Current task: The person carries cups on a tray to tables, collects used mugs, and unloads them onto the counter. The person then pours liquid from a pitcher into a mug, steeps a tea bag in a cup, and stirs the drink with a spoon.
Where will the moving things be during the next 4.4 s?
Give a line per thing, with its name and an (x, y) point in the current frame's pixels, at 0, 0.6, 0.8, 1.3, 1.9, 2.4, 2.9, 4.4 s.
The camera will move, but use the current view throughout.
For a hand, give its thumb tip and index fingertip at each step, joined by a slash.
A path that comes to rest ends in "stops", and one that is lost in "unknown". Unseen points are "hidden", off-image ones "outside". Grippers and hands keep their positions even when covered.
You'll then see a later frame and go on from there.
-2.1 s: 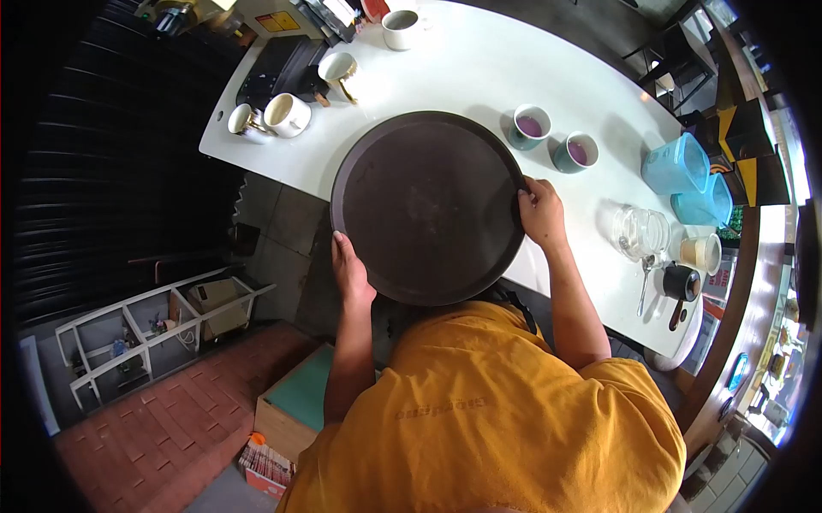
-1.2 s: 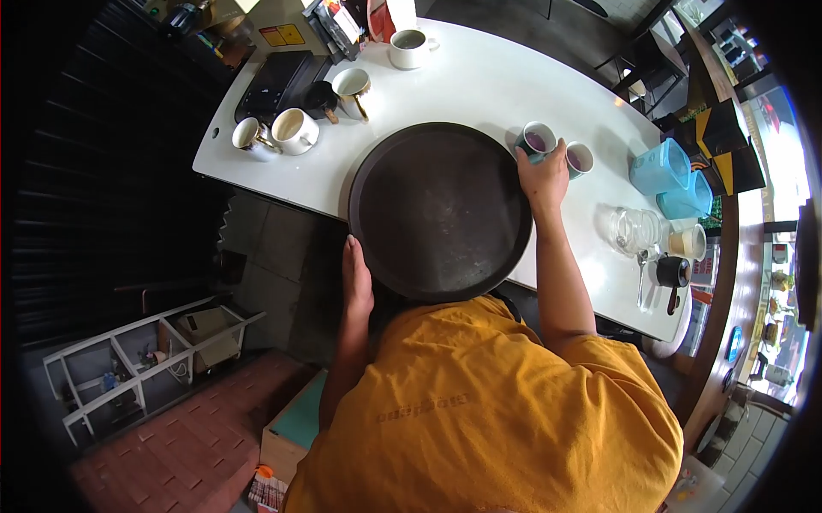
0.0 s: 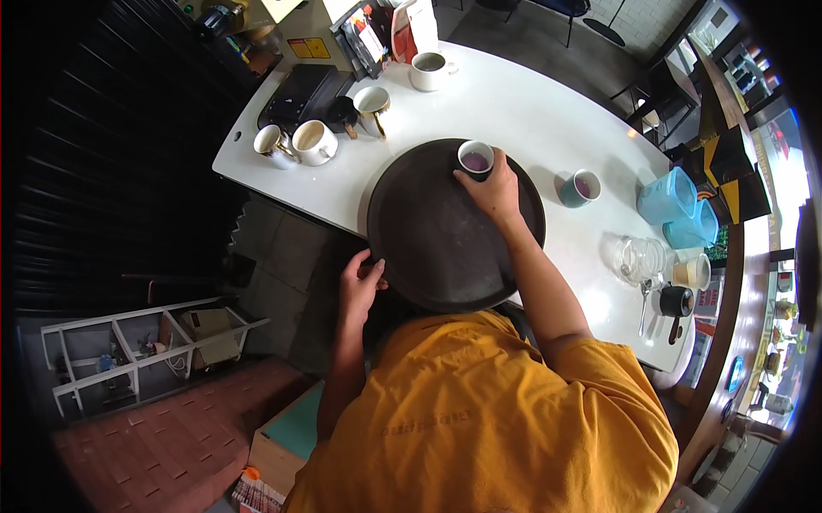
round dark brown serving tray: (456, 224) (467, 219) (472, 215) (467, 217) (467, 217) (473, 213) (465, 215) (143, 249)
teal paper cup: (581, 189) (581, 189) (584, 187) (502, 206) (443, 224) stops
left hand: (383, 262)/(374, 251) (391, 255)/(380, 244) (395, 250)/(383, 240) (386, 250)/(388, 250) (370, 268)/(378, 270) (407, 255)/(408, 256) (413, 261)/(391, 262) (136, 287)/(135, 285)
right hand: (459, 172)/(490, 150) (575, 185)/(617, 178) (565, 191)/(597, 181) (489, 224)/(513, 189) (439, 245)/(453, 200) (520, 161)/(528, 146) (522, 157)/(520, 149) (162, 193)/(172, 188)

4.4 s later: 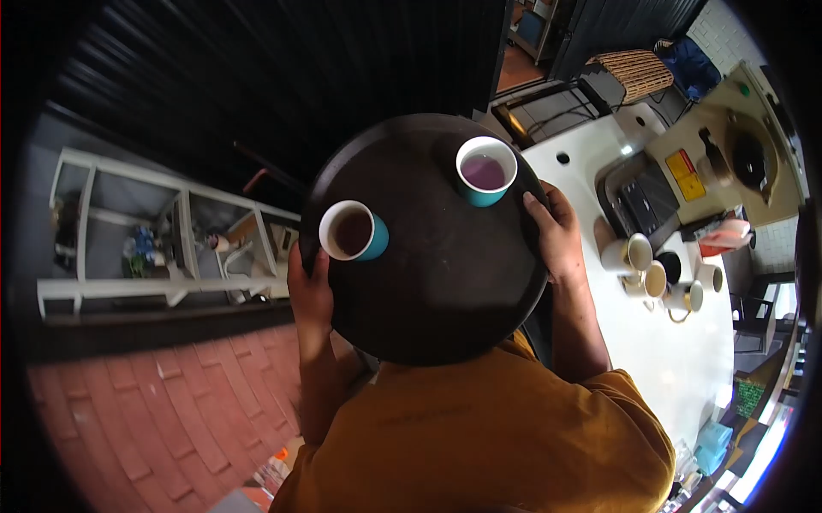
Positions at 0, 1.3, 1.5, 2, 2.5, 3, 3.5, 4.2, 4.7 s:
round dark brown serving tray: (425, 239) (538, 14) (570, 13) (625, 28) (659, 43) (687, 66) (710, 82) (764, 165) (779, 226)
teal paper cup: (485, 171) (485, 171) (485, 171) (485, 171) (485, 171) (485, 171) (485, 171) (485, 171) (794, 241)
left hand: (323, 250)/(311, 235) outside outside (624, 18)/(630, 23) (662, 37)/(666, 43) (683, 56)/(687, 61) (708, 72)/(709, 78) (757, 146)/(756, 153) (778, 202)/(777, 208)
right hand: (529, 193)/(525, 184) (580, 59)/(592, 70) (603, 56)/(613, 67) (640, 65)/(644, 77) (664, 70)/(668, 78) (701, 93)/(704, 101) (716, 110)/(717, 118) (772, 190)/(771, 198) (790, 234)/(797, 252)

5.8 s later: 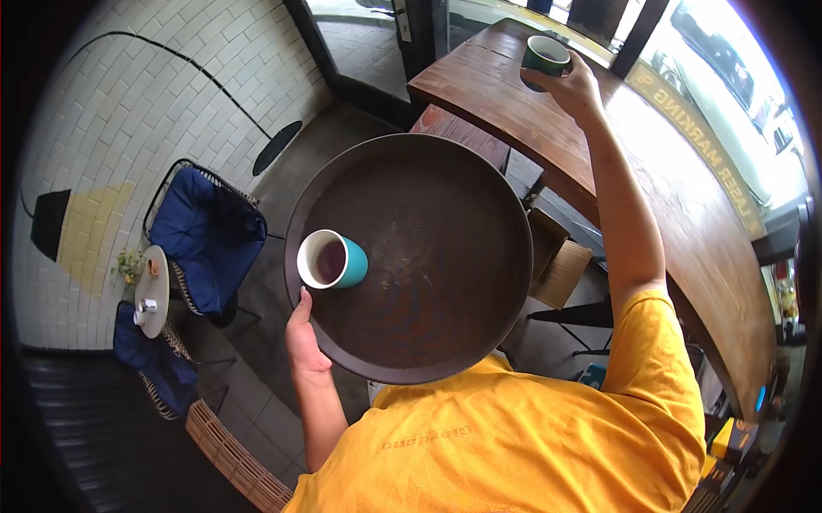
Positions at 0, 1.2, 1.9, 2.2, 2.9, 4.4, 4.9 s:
round dark brown serving tray: (408, 258) (376, 246) (400, 263) (442, 267) (498, 244) (352, 254) (226, 285)
teal paper cup: (543, 62) (508, 56) stops
teal paper cup: (331, 260) (331, 260) (352, 236) (451, 203) (659, 149) (646, 146) (646, 146)
left hand: (305, 288)/(326, 278) (289, 286)/(307, 274) (320, 243)/(342, 239) (356, 225)/(381, 230) (410, 233)/(418, 233) (274, 322)/(281, 304) (207, 350)/(211, 340)
right hand: (526, 73)/(552, 54) (498, 56)/(550, 34) (349, 269)/(359, 218) (433, 232)/(463, 184) (640, 149)/(659, 143) (451, 217)/(448, 211) (279, 214)/(280, 226)

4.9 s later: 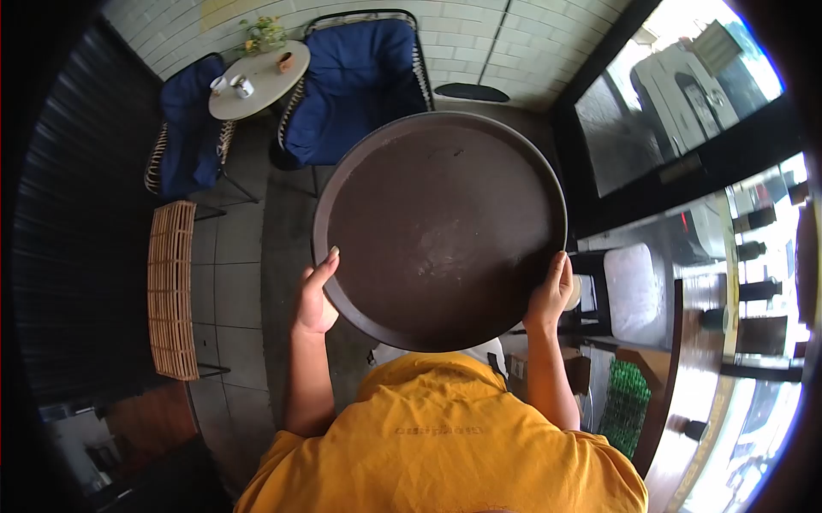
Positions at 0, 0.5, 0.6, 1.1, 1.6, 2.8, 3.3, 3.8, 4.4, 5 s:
round dark brown serving tray: (439, 232) (333, 121) (310, 108) (228, 115) (207, 102) (219, 90) (236, 106) (350, 195) (494, 306) (525, 271)
orange ceramic mug: (284, 62) (284, 62) (284, 62) (284, 62) (284, 62) (290, 52) (330, 77) (454, 273) (567, 335) (578, 301)
left hand: (330, 257)/(339, 246) (253, 160)/(262, 167) (242, 149)/(248, 157) (170, 145)/(188, 161) (169, 116)/(179, 128) (190, 97)/(192, 108) (221, 92)/(217, 105) (344, 152)/(330, 158) (489, 250)/(481, 247) (504, 239)/(496, 235)
right hand: (563, 254)/(544, 254) (432, 96)/(423, 106) (402, 73)/(393, 82) (304, 52)/(296, 69) (283, 59)/(295, 61) (289, 57)/(286, 67) (326, 87)/(318, 100) (446, 294)/(430, 291) (555, 350)/(545, 349) (574, 302)/(569, 300)

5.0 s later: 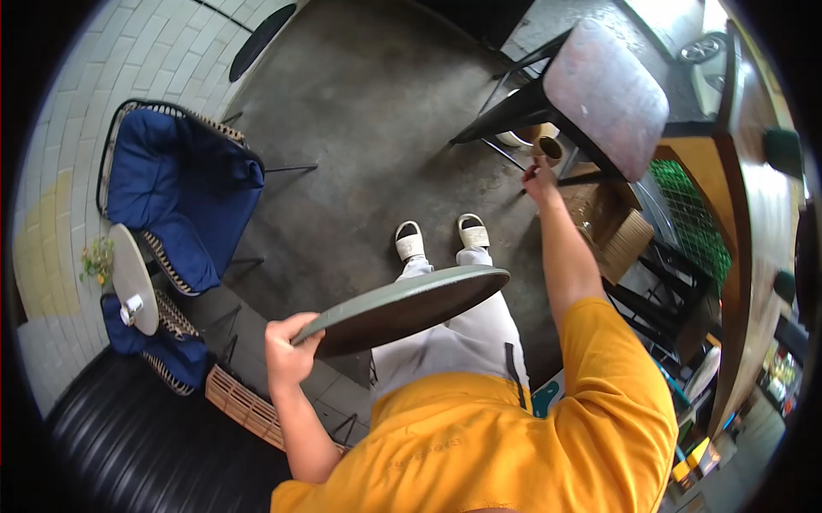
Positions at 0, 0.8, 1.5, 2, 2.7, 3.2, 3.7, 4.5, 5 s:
round dark brown serving tray: (401, 310) (427, 321) (417, 389) (602, 428) (655, 419) (551, 454) (315, 478) (177, 449) (173, 437)
orange ceramic mug: (547, 150) (588, 219) (640, 371) (683, 505) (701, 444) (176, 381) stops
left hand: (330, 326)/(322, 322) (357, 375)/(366, 379) (320, 453)/(327, 415) (531, 465)/(539, 432) (611, 458)/(613, 435) (468, 505)/(472, 470) (298, 496)/(301, 469) (213, 479)/(209, 463) (195, 473)/(193, 459)
right hand: (543, 153)/(534, 155) (559, 138)/(567, 142) (639, 373)/(630, 381) (674, 502)/(665, 500) (697, 444)/(685, 441) (664, 458)/(673, 449) (340, 472)/(320, 445) (120, 408)/(123, 395) (131, 381)/(139, 375)

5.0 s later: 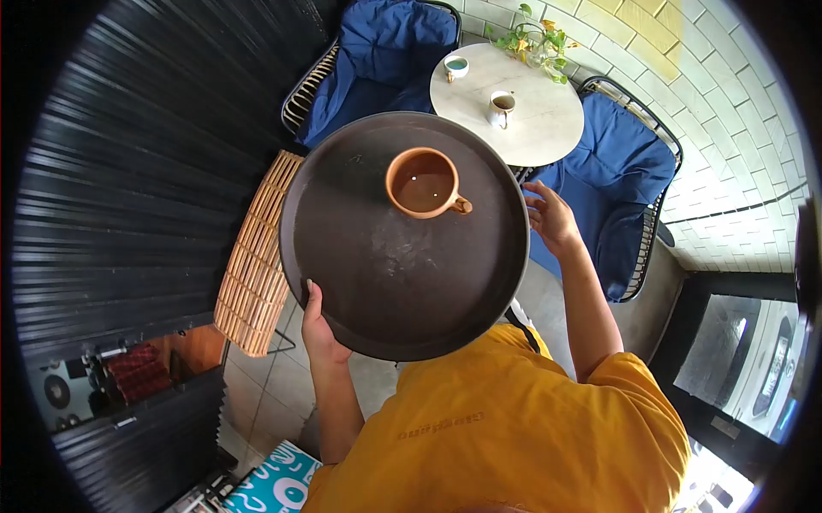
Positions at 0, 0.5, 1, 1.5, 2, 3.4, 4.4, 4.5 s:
round dark brown serving tray: (405, 236) (377, 119) (361, 93) (357, 101) (342, 132) (558, 504) (614, 460) (613, 460)
white mug with teal interior: (456, 67) (456, 67) (457, 67) (458, 68) (455, 47) outside (609, 473) (609, 471)
left hand: (311, 283)/(333, 265) (300, 147)/(317, 147) (296, 110)/(310, 110) (290, 117)/(304, 122) (270, 154)/(286, 152) (574, 487)/(567, 487) (623, 455)/(617, 451) (619, 456)/(614, 452)
right hand: (541, 182)/(524, 186) (450, 82)/(459, 86) (453, 72)/(451, 85) (452, 72)/(446, 82) (457, 58)/(449, 71) outside (606, 469)/(603, 466) (606, 467)/(601, 466)

